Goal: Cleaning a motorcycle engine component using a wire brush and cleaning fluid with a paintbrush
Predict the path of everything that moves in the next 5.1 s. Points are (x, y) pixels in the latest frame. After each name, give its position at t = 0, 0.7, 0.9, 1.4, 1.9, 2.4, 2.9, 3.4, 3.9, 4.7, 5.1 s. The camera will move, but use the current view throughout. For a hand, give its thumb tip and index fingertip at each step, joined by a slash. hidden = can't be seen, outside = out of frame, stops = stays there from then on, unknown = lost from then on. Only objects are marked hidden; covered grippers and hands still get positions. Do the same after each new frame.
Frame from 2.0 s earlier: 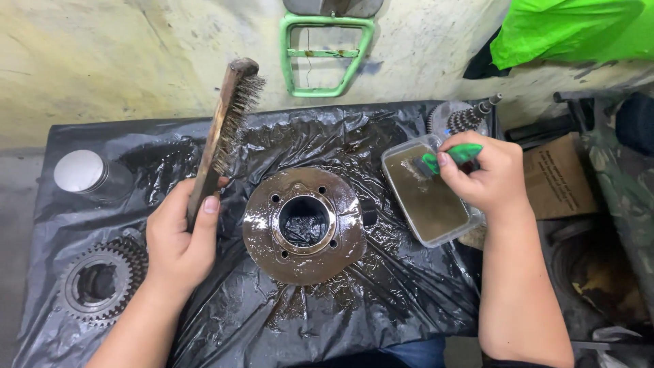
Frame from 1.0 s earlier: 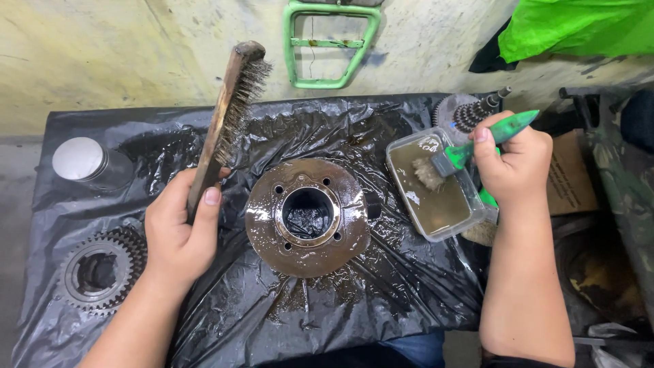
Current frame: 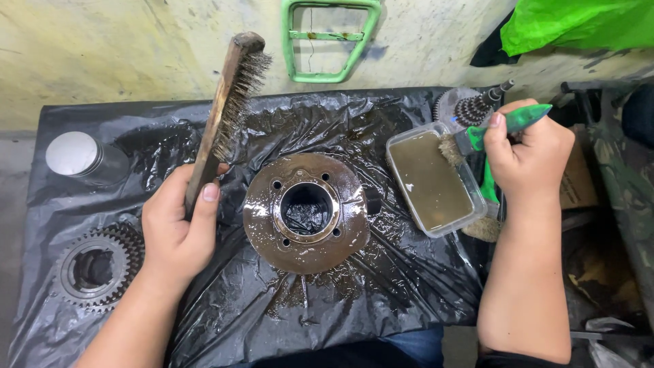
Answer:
wooden-handled wire brush: (220, 123) (220, 124) (219, 123) (220, 124) (222, 125) (215, 117) (214, 117) (196, 114) (182, 113) (180, 116) (153, 110)
green-handled paintbrush: (488, 133) (464, 133) (450, 136) (450, 131) (451, 131) (494, 131) (507, 127) (438, 182) (440, 139) (418, 151) (376, 115)
left hand: (210, 186)/(220, 168) (211, 186)/(220, 169) (210, 187)/(219, 170) (206, 181)/(221, 174) (206, 184)/(222, 173) (204, 186)/(216, 168) (203, 187)/(214, 169) (191, 180)/(206, 162) (182, 180)/(197, 161) (180, 178)/(194, 161) (165, 173)/(189, 159)
right hand: (499, 117)/(496, 125) (475, 118)/(470, 125) (456, 120)/(453, 126) (467, 109)/(455, 117) (466, 109)/(458, 117) (521, 103)/(513, 114) (536, 101)/(530, 114) (461, 158)/(455, 157) (459, 117)/(457, 118) (430, 133)/(431, 125) (383, 92)/(390, 90)

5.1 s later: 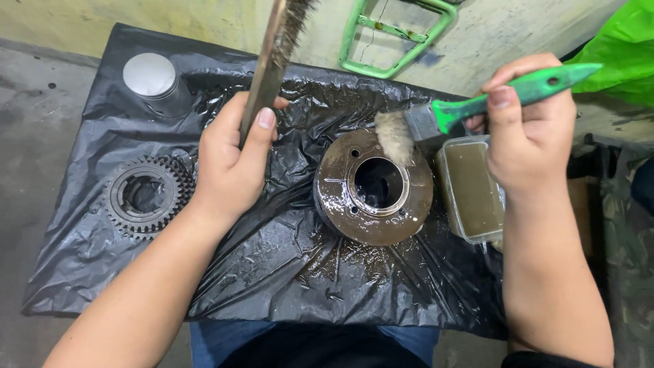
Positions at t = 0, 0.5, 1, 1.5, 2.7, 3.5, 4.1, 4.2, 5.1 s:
wooden-handled wire brush: (272, 46) (218, 21) (222, 19) (231, 25) (265, 41) stops
green-handled paintbrush: (476, 106) (411, 112) (388, 169) (447, 211) (519, 149) (491, 108) (477, 114) (452, 121) (510, 203)
left hand: (267, 112)/(283, 106) (228, 87)/(247, 85) (229, 86)/(249, 89) (236, 89)/(254, 92) (259, 101)/(277, 102) stops
right hand: (498, 84)/(497, 85) (424, 92)/(422, 93) (397, 158)/(396, 152) (462, 202)/(458, 197) (557, 129)/(547, 135) (530, 76)/(523, 86) (511, 90)/(504, 96) (482, 97)/(479, 103) (552, 190)/(544, 189)

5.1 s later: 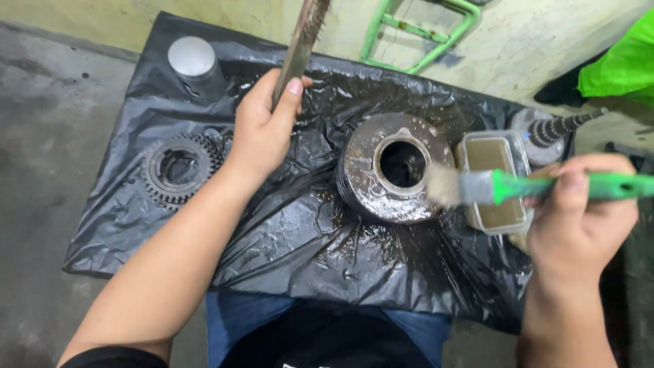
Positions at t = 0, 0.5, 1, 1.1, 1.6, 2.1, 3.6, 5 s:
wooden-handled wire brush: (308, 26) (326, 22) (319, 28) (319, 28) (313, 28) (312, 23) (309, 35) (315, 27)
green-handled paintbrush: (531, 187) (556, 169) (505, 198) (528, 187) (538, 226) (553, 186) (513, 245) (509, 237)
right hand: (575, 171)/(566, 174) (607, 152)/(593, 156) (533, 181)/(522, 183) (565, 172)/(551, 174) (570, 208)/(564, 216) (589, 164)/(579, 180) (529, 229)/(500, 235) (524, 221)/(498, 229)

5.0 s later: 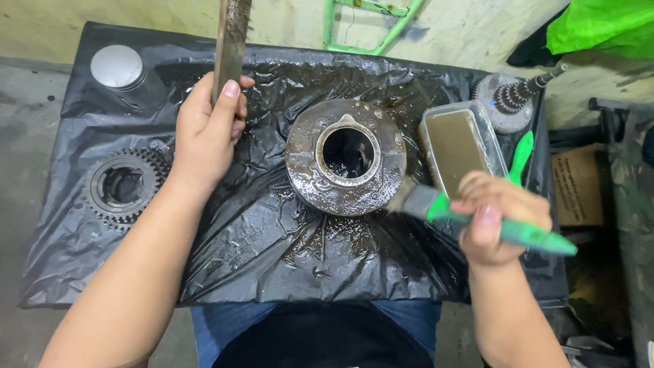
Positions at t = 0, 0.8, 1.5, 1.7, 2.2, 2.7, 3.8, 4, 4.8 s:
wooden-handled wire brush: (234, 18) (244, 21) (258, 21) (266, 21) (273, 38) (272, 40) (286, 47) (289, 51) (288, 45)
green-handled paintbrush: (468, 217) (479, 171) (482, 148) (485, 163) (466, 142) (483, 154) (478, 148) (479, 148) (466, 143)
left hand: (232, 83)/(250, 86) (240, 87)/(256, 89) (246, 92)/(265, 95) (251, 96)/(268, 99) (257, 104)/(274, 108) (255, 105)/(273, 107) (268, 108)/(280, 108) stops
right hand: (480, 200)/(458, 210) (496, 145)/(464, 162) (508, 122)/(476, 144) (506, 133)/(474, 160) (486, 124)/(456, 139) (506, 127)/(472, 151) (499, 135)/(472, 143) (499, 134)/(473, 143) (485, 131)/(462, 139)

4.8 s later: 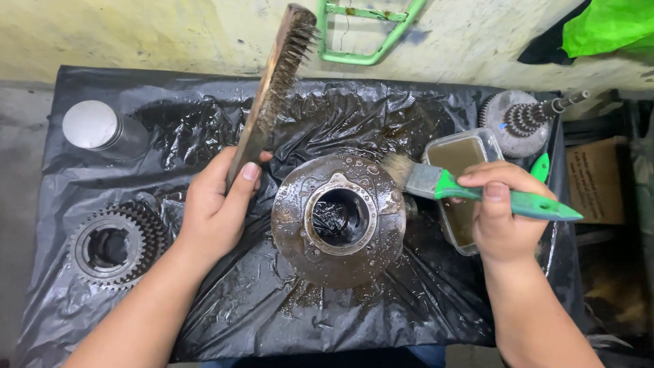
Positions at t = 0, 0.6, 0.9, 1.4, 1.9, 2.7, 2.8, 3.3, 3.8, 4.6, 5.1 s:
wooden-handled wire brush: (269, 94) (271, 93) (273, 91) (266, 90) (266, 90) (264, 88) (264, 86) (271, 94) (285, 101) stops
green-handled paintbrush: (472, 191) (493, 203) (491, 207) (487, 200) (473, 195) (468, 193) (488, 205) (480, 196) (479, 199) (493, 203) (480, 192)
right hand: (493, 182)/(468, 183) (516, 184)/(487, 195) (512, 195)/(481, 200) (503, 184)/(477, 192) (486, 186)/(464, 185) (482, 186)/(457, 185) (510, 186)/(478, 197) (502, 180)/(476, 186) (498, 189)/(476, 189) (515, 181)/(484, 195) (499, 182)/(475, 183)

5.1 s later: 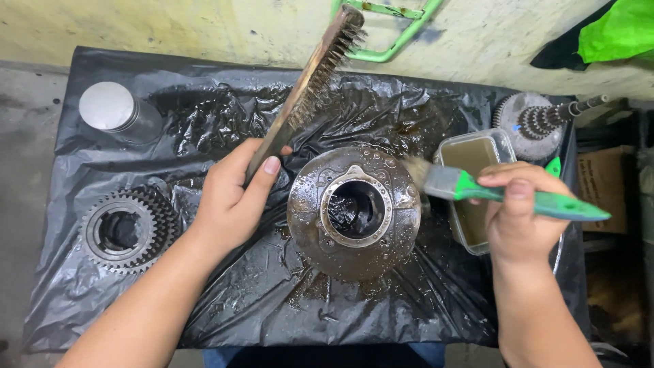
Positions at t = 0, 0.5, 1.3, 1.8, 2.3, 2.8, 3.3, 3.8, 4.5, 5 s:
green-handled paintbrush: (495, 192) (505, 203) (507, 203) (519, 210) (517, 209) (515, 215) (520, 223) (514, 230) (501, 206) (500, 199)
right hand: (515, 182)/(489, 183) (530, 186)/(495, 194) (528, 187)/(499, 194) (544, 192)/(512, 201) (543, 202)/(510, 199) (538, 208)/(507, 204) (551, 216)/(507, 217) (541, 220)/(501, 224) (521, 204)/(491, 195) (522, 199)/(495, 189)

